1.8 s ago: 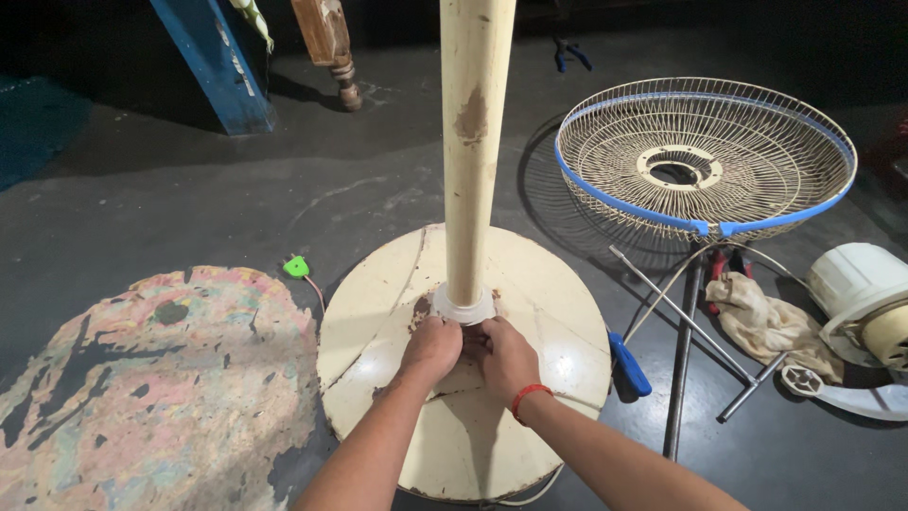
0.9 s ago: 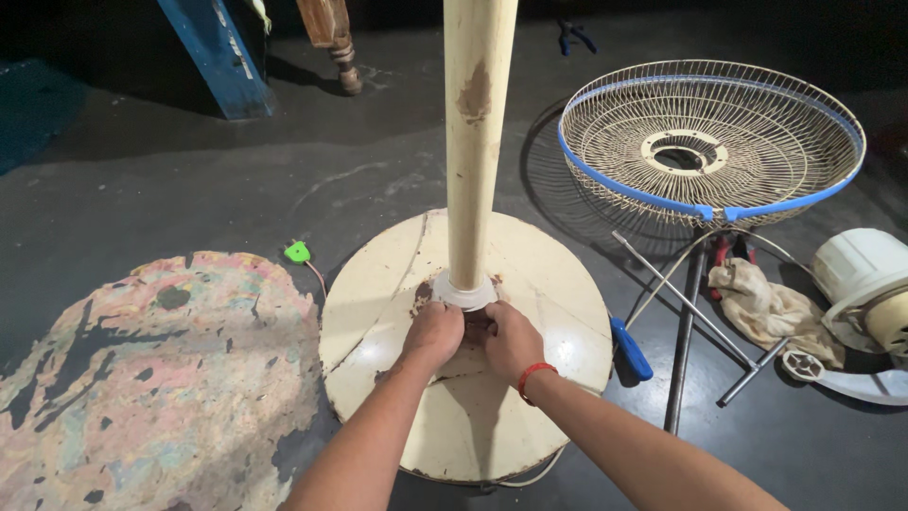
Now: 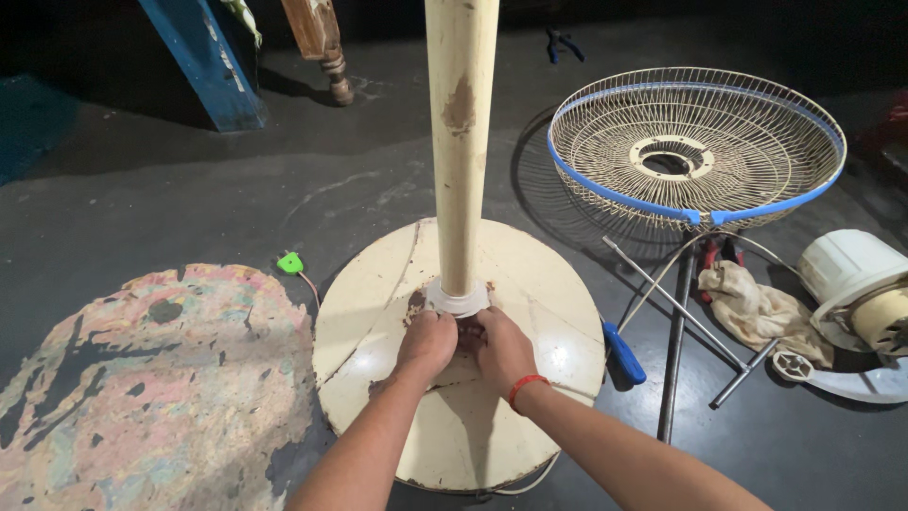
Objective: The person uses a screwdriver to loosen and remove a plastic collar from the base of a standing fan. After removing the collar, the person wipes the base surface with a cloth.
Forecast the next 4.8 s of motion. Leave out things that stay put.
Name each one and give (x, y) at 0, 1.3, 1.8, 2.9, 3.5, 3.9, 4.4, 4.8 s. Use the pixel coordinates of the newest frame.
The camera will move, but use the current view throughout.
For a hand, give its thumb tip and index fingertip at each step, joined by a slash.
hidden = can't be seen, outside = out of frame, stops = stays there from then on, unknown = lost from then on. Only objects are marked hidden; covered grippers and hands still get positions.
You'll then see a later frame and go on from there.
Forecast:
cream fan stand with round base: (458, 295) (461, 306) (464, 315) (481, 282) (483, 284) (492, 290) (436, 286) (415, 299)
left hand: (445, 312)/(436, 321) (426, 323)/(421, 319) (496, 249)/(451, 218) (489, 218)/(473, 216) (502, 175)/(440, 142) (493, 106)/(463, 94) (325, 82)/(265, 44) (261, 80)/(205, 50)
right hand: (480, 337)/(470, 325) (494, 315)/(487, 317) (600, 196)/(593, 200) (690, 275)/(690, 280) (598, 281)/(584, 273) (619, 270)/(611, 265) (599, 263)/(614, 265) (568, 258)/(600, 289)

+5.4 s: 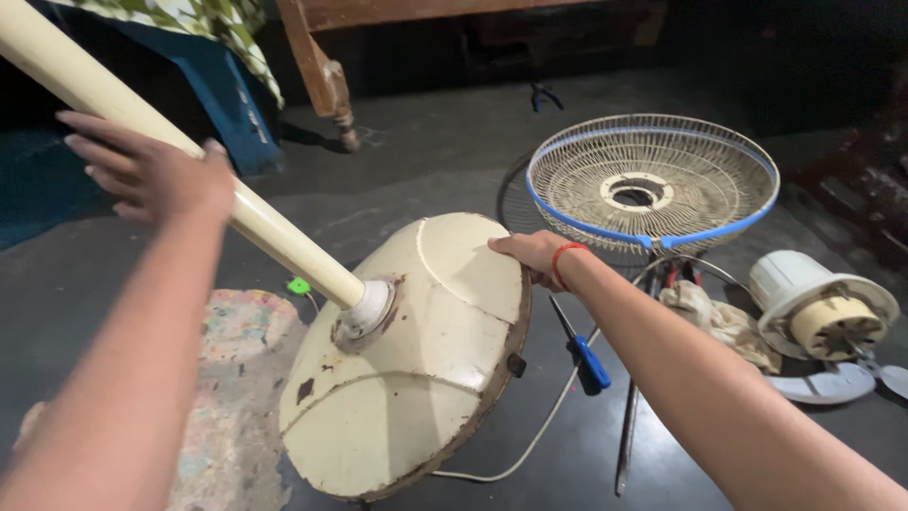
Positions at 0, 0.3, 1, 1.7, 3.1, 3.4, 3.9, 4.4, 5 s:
cream fan stand with round base: (357, 298) (336, 287) (297, 274) (299, 273) (287, 267) (292, 267) (302, 264) (352, 279) (364, 279)
left hand: (207, 151)/(67, 118) (432, 196)/(377, 157) (450, 230)/(417, 159) (431, 218)/(411, 154) (421, 204)/(399, 143) (425, 204)/(403, 144) (430, 204)/(412, 141) (431, 203)/(405, 148) (435, 207)/(414, 148)
right hand: (491, 241)/(514, 271) (464, 212)/(485, 239) (447, 165)/(444, 203) (459, 342)/(467, 328) (466, 334)/(468, 325) (477, 307)/(471, 311) (571, 276)/(575, 274) (711, 260)/(718, 252) (726, 342)/(723, 335)

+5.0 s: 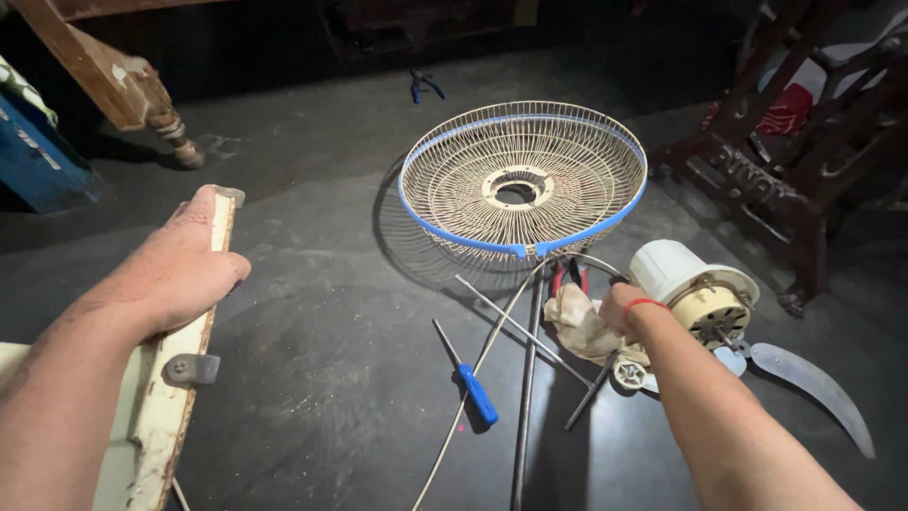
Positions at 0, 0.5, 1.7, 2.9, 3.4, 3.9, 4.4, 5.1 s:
cream fan stand with round base: (135, 383) (155, 381) (182, 377) (228, 368) (226, 379) (119, 369) (63, 398) (135, 387)
dirty beige cloth: (583, 322) (598, 325) (532, 308) (522, 333) stops
left hand: (240, 263)/(206, 181) (249, 267)/(213, 183) (268, 264)/(230, 183) (308, 272)/(267, 194) (311, 276)/(270, 198) (313, 274)/(277, 199) (329, 275)/(265, 191) outside
right hand: (625, 334)/(622, 326) (622, 296)/(608, 278) (559, 276)/(552, 273) (609, 283)/(608, 275) (616, 245)/(606, 235) (459, 216)/(465, 204) (218, 378)/(257, 324) (359, 331)/(363, 298)

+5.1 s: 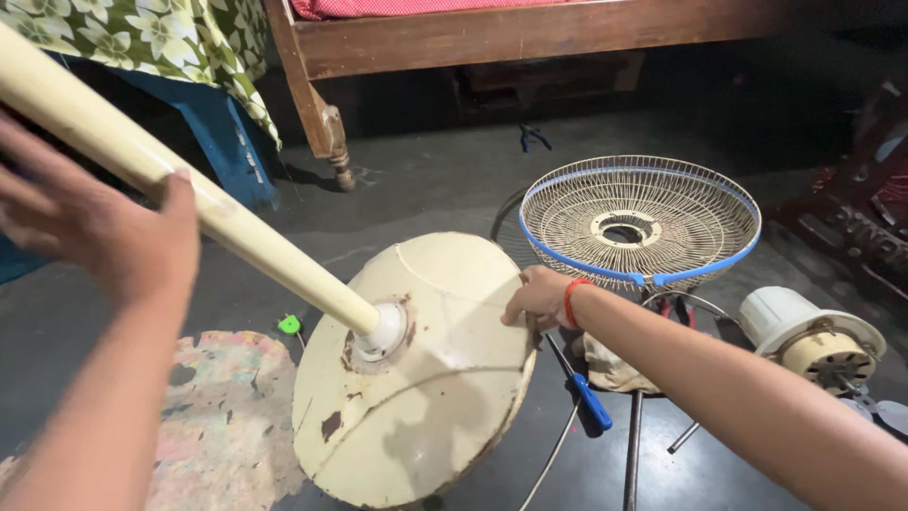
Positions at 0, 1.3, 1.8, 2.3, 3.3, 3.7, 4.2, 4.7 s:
cream fan stand with round base: (372, 324) (410, 344) (430, 338) (421, 340) (405, 346) (404, 349) (413, 346) (410, 341)
dirty beige cloth: (614, 368) (614, 368) (610, 347) (615, 317) (459, 380) (456, 340) (462, 298) (500, 312)
left hand: (176, 194)/(30, 139) (392, 159)/(355, 136) (414, 164)/(379, 150) (413, 169)/(368, 152) (417, 307)/(387, 278) (423, 302)/(405, 279) (429, 302)/(420, 281) (426, 300)/(412, 293)
right hand: (504, 318)/(502, 297) (516, 329)/(528, 344) (632, 347)/(628, 325) (608, 274)/(619, 277) (444, 373)/(433, 328) (449, 373)/(439, 333) (451, 314)/(449, 289) (487, 328)/(495, 304)

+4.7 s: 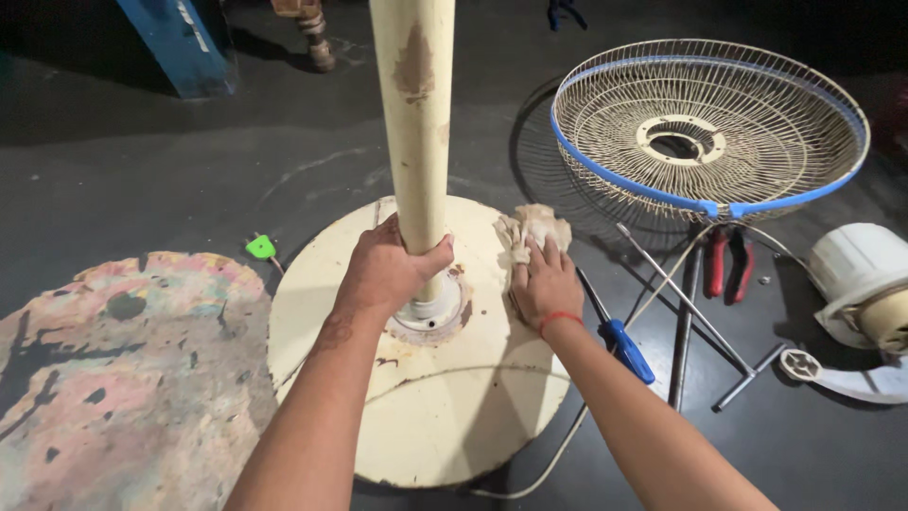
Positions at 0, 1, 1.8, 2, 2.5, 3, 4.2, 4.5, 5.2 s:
dirty beige cloth: (533, 248) (353, 331) (337, 429) (370, 466) (484, 407) (551, 290) (511, 302) (532, 282) (371, 253)
left hand: (449, 243)/(428, 230) (326, 333)/(317, 311) (324, 355)/(315, 330) (355, 361)/(355, 336) (395, 390)/(392, 350) (398, 383)/(396, 339) (400, 371)/(371, 315) (407, 378)/(384, 332) (399, 370)/(391, 337)
right hand: (516, 267)/(526, 238) (331, 386)/(334, 337) (312, 485)/(275, 461) (384, 505)/(339, 494) (557, 446)/(515, 430) (565, 331)/(535, 285) (493, 316)/(493, 279) (502, 272)/(519, 245) (392, 262)/(374, 257)

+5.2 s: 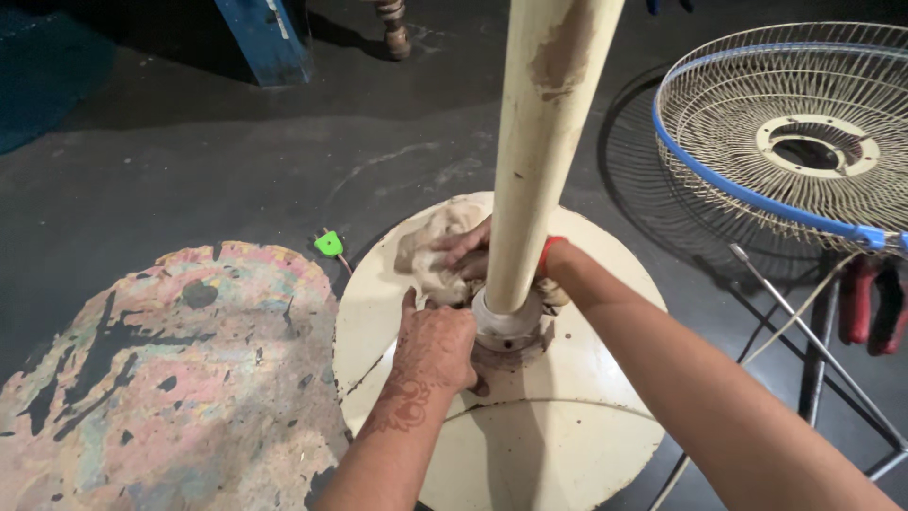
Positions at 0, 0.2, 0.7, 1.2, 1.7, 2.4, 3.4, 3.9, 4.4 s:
dirty beige cloth: (447, 248) (450, 248) (567, 291) (417, 369) (433, 253) (392, 245) (439, 453) (593, 406) (616, 384)
left hand: (467, 381)/(460, 343) (474, 391)/(457, 341) (457, 406)/(437, 329) (360, 376)/(367, 352) (363, 362)/(373, 355) (353, 357)/(362, 351) (395, 384)/(402, 359) (443, 408)/(437, 373) (434, 393)/(443, 352)
right hand: (464, 258)/(444, 251) (478, 264)/(461, 238) (541, 344)/(542, 308) (407, 422)/(395, 374) (421, 254)/(437, 219) (375, 262)/(385, 229) (480, 503)/(436, 463) (660, 470)/(610, 436) (662, 411)/(639, 387)

